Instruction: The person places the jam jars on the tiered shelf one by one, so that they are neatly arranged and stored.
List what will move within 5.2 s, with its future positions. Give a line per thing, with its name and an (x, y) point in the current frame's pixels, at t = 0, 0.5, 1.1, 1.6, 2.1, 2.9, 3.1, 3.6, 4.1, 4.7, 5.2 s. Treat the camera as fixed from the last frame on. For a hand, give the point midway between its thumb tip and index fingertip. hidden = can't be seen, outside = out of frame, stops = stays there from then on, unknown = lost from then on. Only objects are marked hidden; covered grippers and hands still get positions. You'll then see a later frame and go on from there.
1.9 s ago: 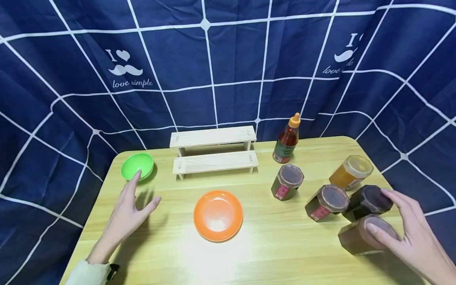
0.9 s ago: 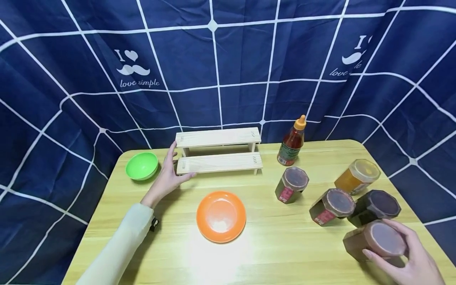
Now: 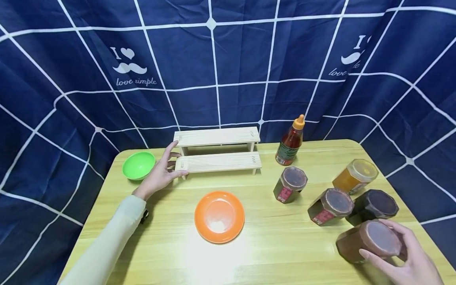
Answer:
red jam jar with white label: (368, 241) (353, 225) (309, 183) (268, 162) (230, 141) (200, 126) stops
right hand: (378, 239) (365, 222) (321, 176) (274, 153) (234, 132) (203, 115) (201, 115) (203, 118) (222, 118) (260, 129) (294, 154)

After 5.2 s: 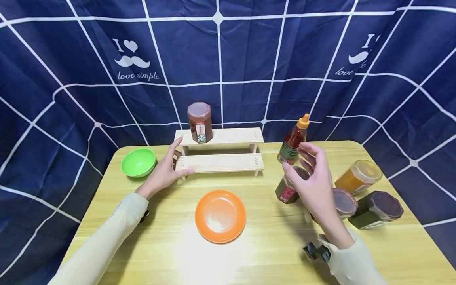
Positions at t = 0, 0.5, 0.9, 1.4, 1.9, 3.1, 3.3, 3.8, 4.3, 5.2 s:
dark jam jar with magenta label: (291, 186) (291, 186) (292, 185) (284, 183) (276, 166) (244, 123) (243, 123) (238, 121) stops
right hand: (301, 154) (305, 172) (300, 179) (296, 176) (290, 160) (255, 114) (253, 113) (246, 112) (245, 114) (243, 115)

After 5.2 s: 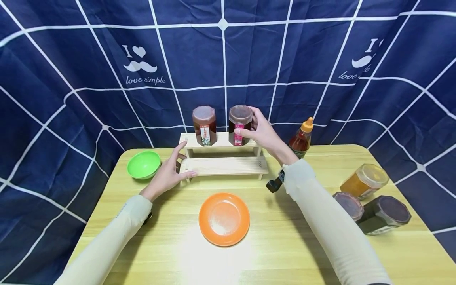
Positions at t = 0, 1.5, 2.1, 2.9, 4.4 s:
dark jam jar with pink-red label: (346, 208) (346, 208) (346, 208) (341, 211) (305, 186)
right hand: (247, 118) (321, 144) (361, 182) (350, 204) (316, 180)

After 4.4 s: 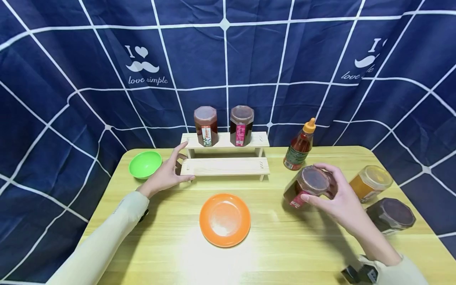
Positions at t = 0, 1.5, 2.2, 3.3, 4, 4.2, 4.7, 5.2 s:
dark jam jar with pink-red label: (306, 187) (211, 159) (200, 157) stops
right hand: (317, 181) (215, 152) (204, 149) (215, 150) (254, 150) (271, 153) (328, 165) (397, 187)

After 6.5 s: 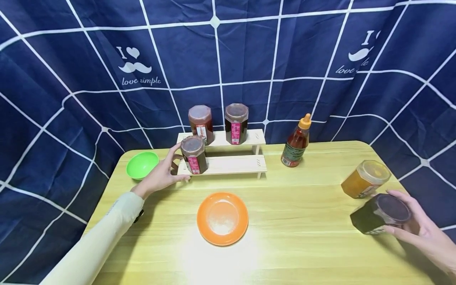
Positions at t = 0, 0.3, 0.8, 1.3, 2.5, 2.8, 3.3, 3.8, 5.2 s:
blackish jam jar with white label: (380, 214) (378, 214) (366, 212) (347, 199) (277, 159) (260, 155) (238, 155) (227, 155) (225, 154)
right hand: (398, 213) (395, 214) (382, 210) (363, 194) (287, 152) (270, 148) (246, 148) (233, 149) (234, 148)

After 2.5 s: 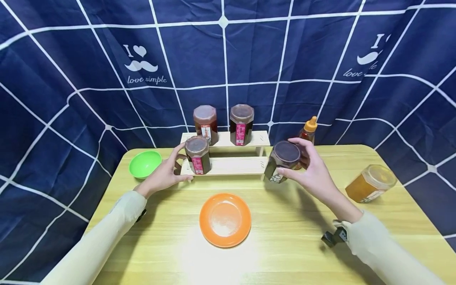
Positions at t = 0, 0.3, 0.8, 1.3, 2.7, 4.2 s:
blackish jam jar with white label: (282, 162) (265, 157) (243, 157) (232, 156) stops
right hand: (292, 155) (275, 150) (251, 149) (237, 151) (238, 149) (305, 163)

